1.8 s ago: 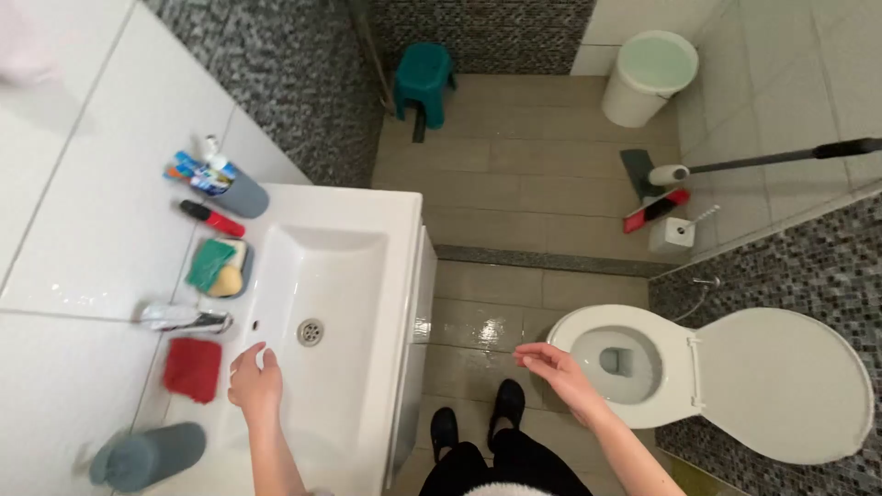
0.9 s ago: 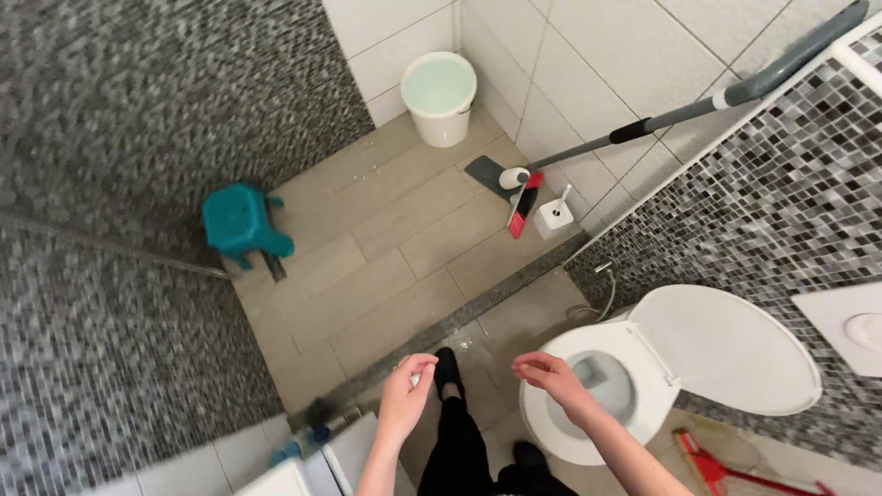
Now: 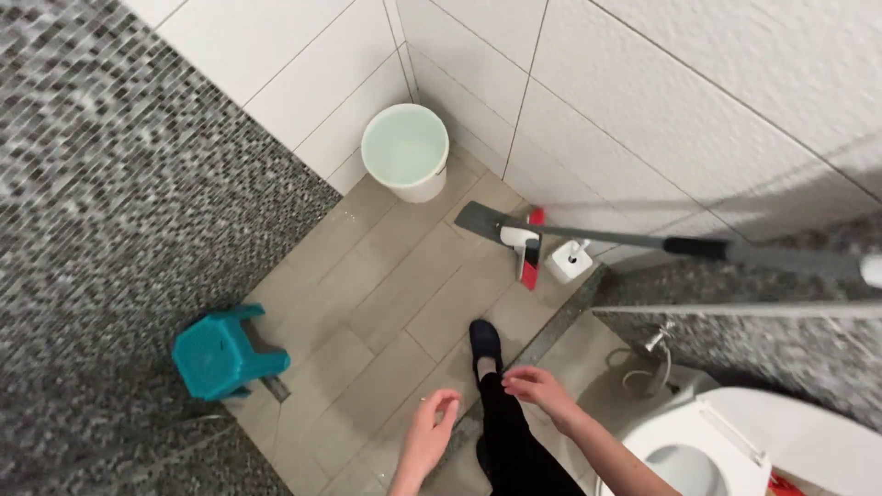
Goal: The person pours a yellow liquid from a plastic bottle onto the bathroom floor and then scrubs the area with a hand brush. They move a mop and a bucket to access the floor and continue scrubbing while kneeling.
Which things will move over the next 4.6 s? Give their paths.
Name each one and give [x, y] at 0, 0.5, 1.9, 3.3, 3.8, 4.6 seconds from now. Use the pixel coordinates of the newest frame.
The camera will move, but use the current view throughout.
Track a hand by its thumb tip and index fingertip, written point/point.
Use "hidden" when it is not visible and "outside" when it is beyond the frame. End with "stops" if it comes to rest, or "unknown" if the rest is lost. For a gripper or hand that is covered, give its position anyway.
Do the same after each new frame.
red and black brush head: [531, 254] [531, 254] [536, 227] [534, 349] outside outside
left hand: [454, 401]/[462, 402] [458, 265]/[464, 268] [469, 277]/[474, 277] [482, 292]/[488, 295] [563, 392]/[562, 396] outside
right hand: [508, 380]/[502, 378] [503, 293]/[508, 292] [514, 275]/[521, 268] [534, 399]/[529, 373] outside outside

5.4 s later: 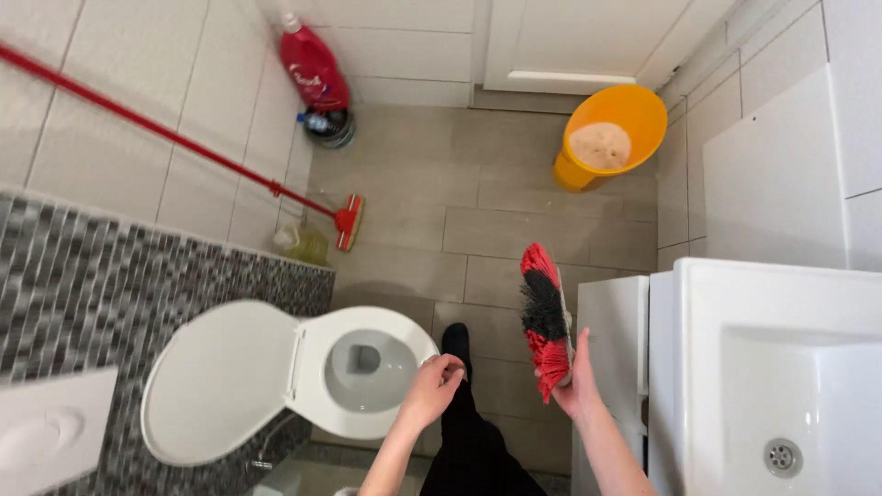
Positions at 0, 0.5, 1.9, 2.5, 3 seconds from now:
red and black brush head: [544, 320] [548, 240] [594, 165] [599, 149] [599, 149]
left hand: [459, 371]/[463, 371] [455, 267]/[459, 270] [548, 177]/[548, 183] [548, 180]/[547, 186] [512, 177]/[513, 182]
right hand: [587, 327]/[541, 332] [570, 234]/[548, 237] [608, 139]/[608, 157] [565, 164]/[576, 159] [560, 166]/[582, 143]

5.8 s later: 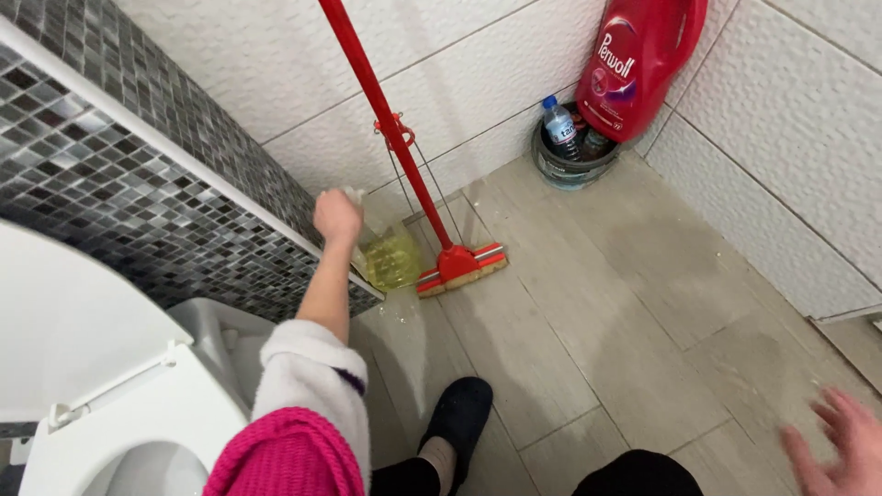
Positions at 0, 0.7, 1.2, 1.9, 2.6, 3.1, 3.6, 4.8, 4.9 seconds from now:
clear plastic bottle of yellow liquid: [383, 251] [441, 311] [590, 344] [612, 338] [612, 342] [622, 348] [631, 348] [649, 361] [671, 368]
white bottle cap: hidden hidden [589, 306] [602, 311] [606, 317] [609, 324] [626, 318] [781, 415] [784, 429]
left hand: [349, 206]/[348, 209] [441, 285]/[431, 273] [561, 337]/[553, 333] [616, 379]/[601, 304] [608, 366]/[609, 303] [611, 369]/[618, 303] [616, 370]/[621, 300] [623, 320]/[619, 324] [640, 302]/[638, 306]
right hand: [781, 432]/[823, 392] [566, 288]/[562, 264] [579, 314]/[587, 298] [583, 313]/[603, 309] [585, 321]/[603, 305] [595, 332]/[600, 304] [596, 324]/[610, 297] [745, 379]/[738, 372] [746, 391]/[740, 386]

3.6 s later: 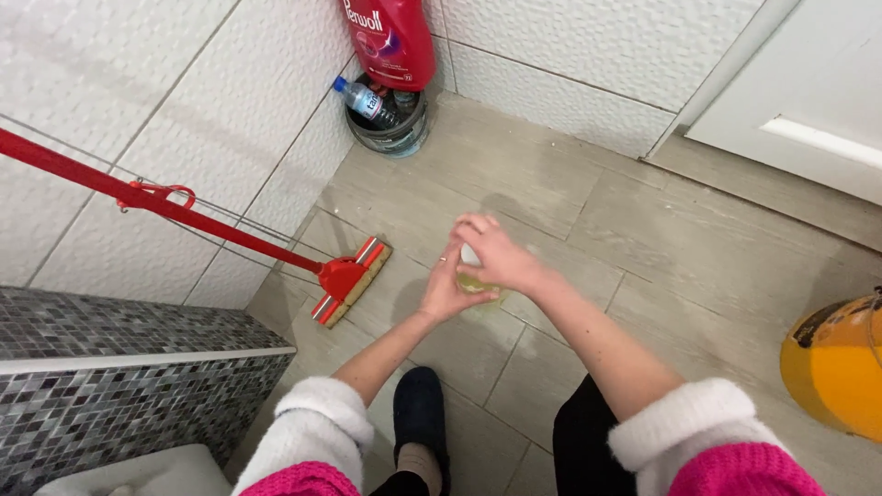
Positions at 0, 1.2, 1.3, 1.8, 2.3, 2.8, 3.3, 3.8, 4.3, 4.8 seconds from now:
clear plastic bottle of yellow liquid: [477, 281] [494, 277] [498, 275] [567, 134] [620, 162] [610, 176] [604, 170] [599, 164] [597, 159] [629, 155]
white bottle cap: [470, 255] [617, 259] [625, 269] [637, 257] [649, 245] [671, 249] hidden hidden hidden hidden
left hand: [496, 300]/[470, 237] [481, 254]/[480, 259] [478, 232]/[479, 237] [489, 67]/[431, 115] [515, 119]/[491, 137] [503, 157]/[497, 156] [500, 165]/[496, 165] [495, 168]/[490, 170] [497, 167]/[489, 169] [521, 161]/[513, 163]
right hand: [457, 271]/[456, 242] [594, 246]/[590, 243] [600, 255]/[598, 252] [621, 217]/[607, 226] [657, 199]/[642, 204] [682, 196]/[662, 216] [680, 173]/[666, 200] [681, 169]/[671, 186] [682, 162]/[672, 185] [728, 166]/[712, 187]

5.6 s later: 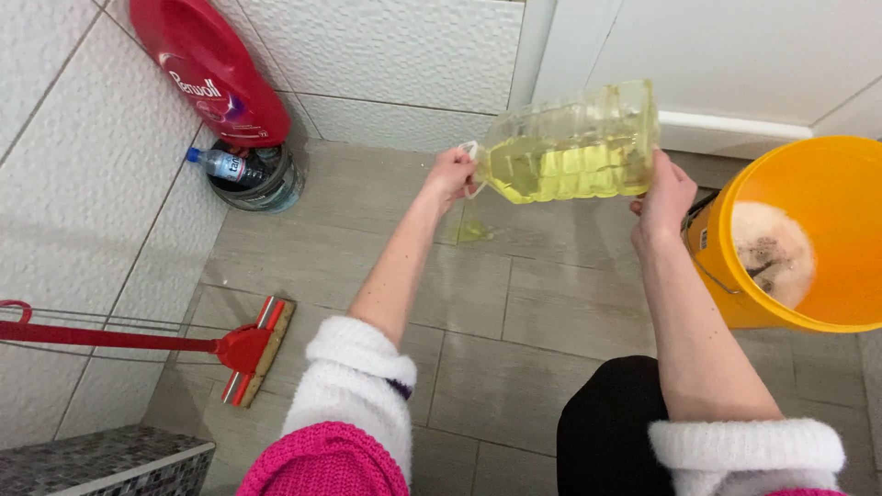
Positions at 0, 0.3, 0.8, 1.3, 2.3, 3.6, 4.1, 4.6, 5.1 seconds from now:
clear plastic bottle of yellow liquid: [568, 146] [586, 143] [525, 159] [436, 228] [395, 315] [386, 315] [391, 317] [349, 357] [167, 428]
white bottle cap: hidden hidden [579, 225] [538, 242] [383, 299] [390, 301] [394, 305] [348, 328] [107, 389]
left hand: [476, 164]/[470, 166] [489, 156]/[483, 160] [449, 127]/[434, 135] [406, 184]/[405, 195] [384, 330]/[379, 336] [376, 330]/[372, 336] [385, 341]/[376, 345] [326, 365]/[324, 379] [118, 417]/[124, 414]
right hand: [654, 145]/[647, 160] [671, 155]/[661, 166] [571, 189]/[564, 192] [521, 220]/[518, 234] [374, 314]/[347, 309] [390, 316]/[363, 300] [377, 284]/[388, 273] [352, 283]/[366, 276] [352, 294]/[364, 286]

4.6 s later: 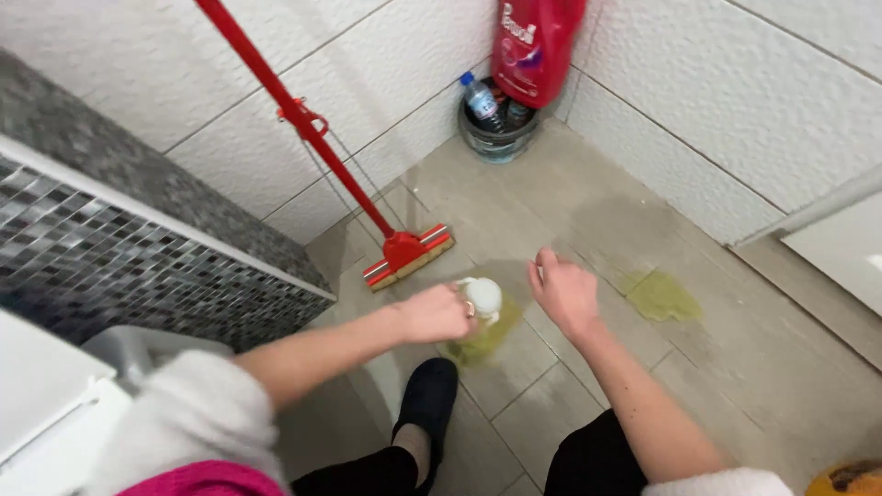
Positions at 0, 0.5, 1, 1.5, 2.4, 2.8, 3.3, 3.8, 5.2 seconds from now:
clear plastic bottle of yellow liquid: [482, 324] [333, 273] [315, 233] [313, 238] [324, 252] stops
white bottle cap: [482, 295] [298, 213] [273, 191] [280, 200] hidden hidden [284, 243] stops
red sponge mop: [296, 114] [296, 114] [296, 114] [296, 114] [272, 114] [245, 187] outside outside hidden
left hand: [464, 316]/[456, 326] [313, 241]/[317, 243] [289, 210]/[293, 213] [289, 221]/[297, 227] [259, 71]/[261, 61] [255, 153]/[264, 152] outside outside unknown
right hand: [530, 268]/[543, 270] [520, 275]/[532, 276] [520, 282]/[531, 281] [509, 283]/[518, 283] [493, 295]/[499, 299] [458, 333]/[463, 335] [408, 314]/[411, 307] [196, 490]/[200, 469] outside

